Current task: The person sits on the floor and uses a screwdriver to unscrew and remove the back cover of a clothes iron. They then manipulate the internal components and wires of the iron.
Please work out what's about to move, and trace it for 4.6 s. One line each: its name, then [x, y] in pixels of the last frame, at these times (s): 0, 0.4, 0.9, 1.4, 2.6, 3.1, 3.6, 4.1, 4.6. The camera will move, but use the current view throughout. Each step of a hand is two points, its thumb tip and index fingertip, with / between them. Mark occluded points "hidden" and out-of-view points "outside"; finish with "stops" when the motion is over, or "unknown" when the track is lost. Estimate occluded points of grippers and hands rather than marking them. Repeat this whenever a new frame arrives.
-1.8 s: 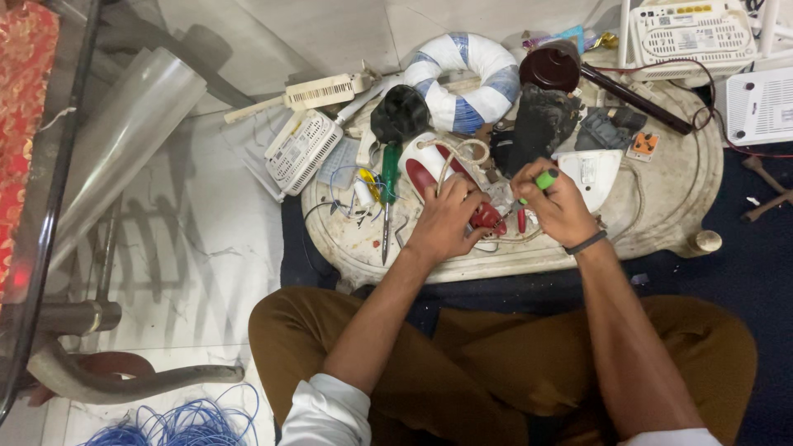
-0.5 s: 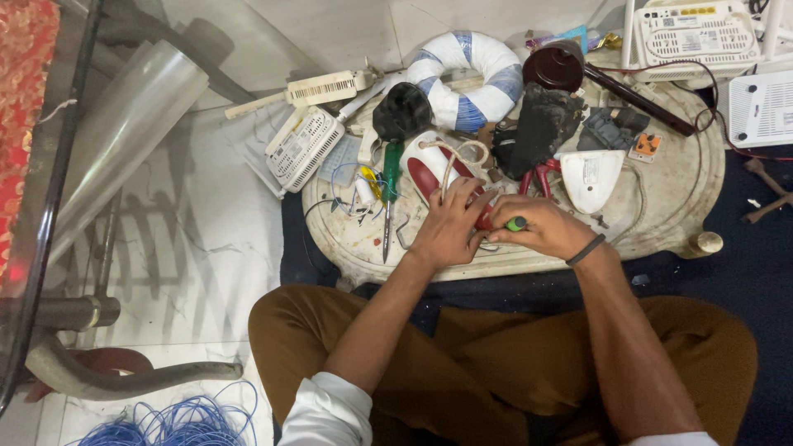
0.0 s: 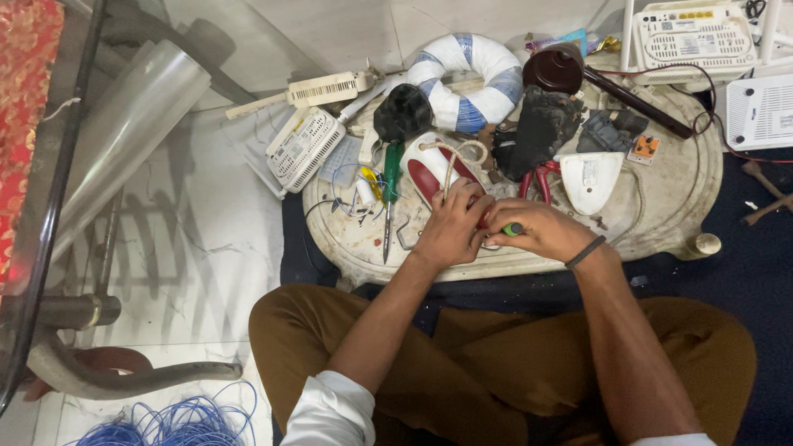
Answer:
right hand: [492, 247]/[491, 235] [487, 245]/[496, 233] [496, 253]/[487, 234] [501, 236]/[496, 217] [492, 231]/[504, 221] [493, 232]/[504, 232] [495, 238]/[477, 229] [502, 235]/[513, 237] [484, 225]/[487, 210]

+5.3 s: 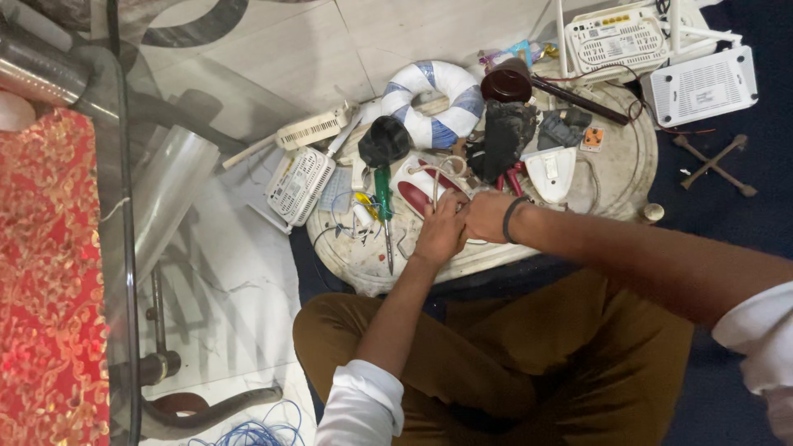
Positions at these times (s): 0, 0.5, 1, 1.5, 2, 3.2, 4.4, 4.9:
right hand: [476, 231]/[484, 228] [485, 238]/[482, 223] [486, 234]/[497, 231] [467, 232]/[470, 223] [477, 231]/[484, 227] [487, 234]/[494, 233] [487, 232]/[495, 229] [473, 233]/[467, 225]

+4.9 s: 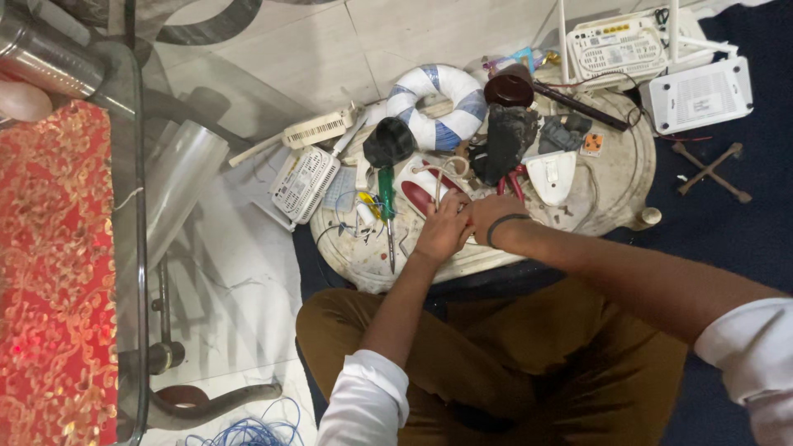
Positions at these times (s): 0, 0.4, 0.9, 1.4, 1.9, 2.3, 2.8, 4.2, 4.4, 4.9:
right hand: [475, 232]/[469, 224] [480, 225]/[484, 223] [490, 232]/[493, 229] [490, 235]/[473, 223] [492, 233]/[498, 234] [477, 228]/[466, 223] [477, 230]/[481, 230] [476, 235]/[489, 227] [487, 228]/[477, 223] [487, 236]/[466, 231]

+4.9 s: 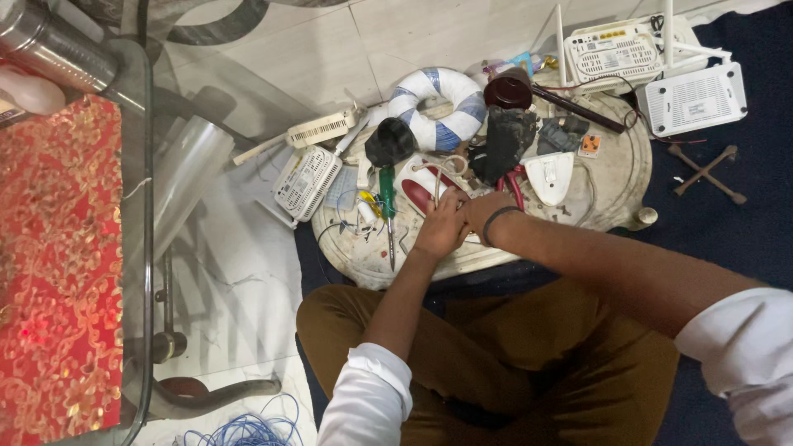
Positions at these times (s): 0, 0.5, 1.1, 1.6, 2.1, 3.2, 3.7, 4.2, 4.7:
left hand: [468, 228]/[472, 202] [466, 230]/[472, 203] [466, 228]/[474, 204] [466, 227]/[474, 202] [471, 226]/[469, 205] [464, 217]/[473, 202] stops
right hand: [487, 235]/[467, 231] [483, 227]/[490, 226] [474, 234]/[475, 224] [480, 226]/[484, 228] [474, 226]/[479, 220] [483, 229]/[478, 217] [458, 222]/[461, 214] [458, 223]/[461, 211] [466, 224]/[471, 222]

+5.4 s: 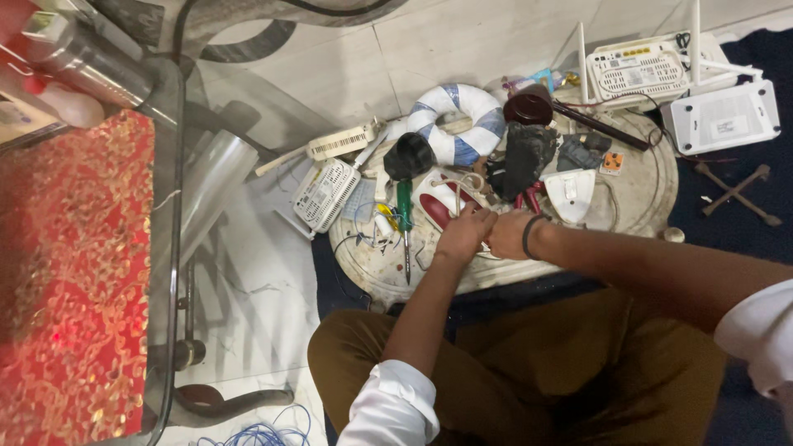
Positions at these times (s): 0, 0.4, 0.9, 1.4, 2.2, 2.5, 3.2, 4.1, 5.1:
right hand: [504, 249]/[507, 245] [503, 241]/[509, 235] [502, 248]/[514, 245] [499, 240]/[498, 238] [501, 248]/[508, 245] [493, 241]/[496, 240] [503, 240]/[498, 236] [486, 232]/[489, 223] [500, 248]/[498, 237]

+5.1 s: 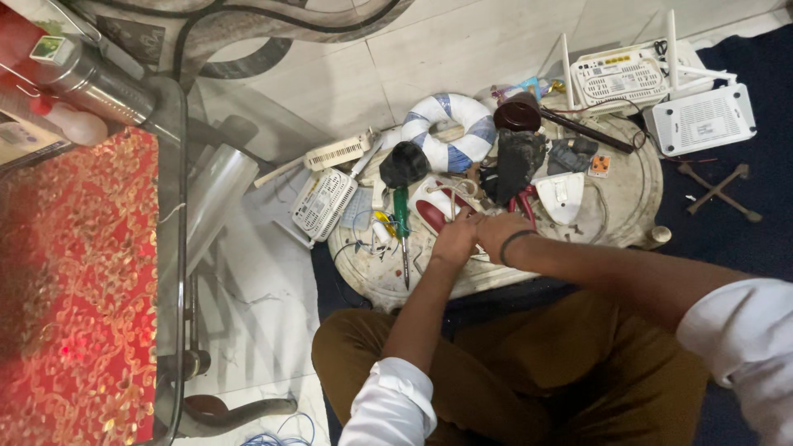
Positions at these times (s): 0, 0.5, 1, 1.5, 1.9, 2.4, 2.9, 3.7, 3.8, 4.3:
left hand: [473, 247]/[486, 225] [482, 234]/[485, 224] [471, 241]/[483, 222] [473, 239]/[484, 224] [488, 246]/[488, 227] [488, 245]/[489, 225] [484, 247]/[490, 227] [487, 246]/[491, 232] stops
right hand: [494, 248]/[491, 237] [489, 250]/[488, 246] [490, 238]/[489, 234] [499, 244]/[501, 245] [505, 246]/[508, 248] [502, 241]/[510, 243] [489, 243]/[488, 241] [502, 251]/[498, 246] [505, 249]/[503, 246] [499, 243]/[500, 235]

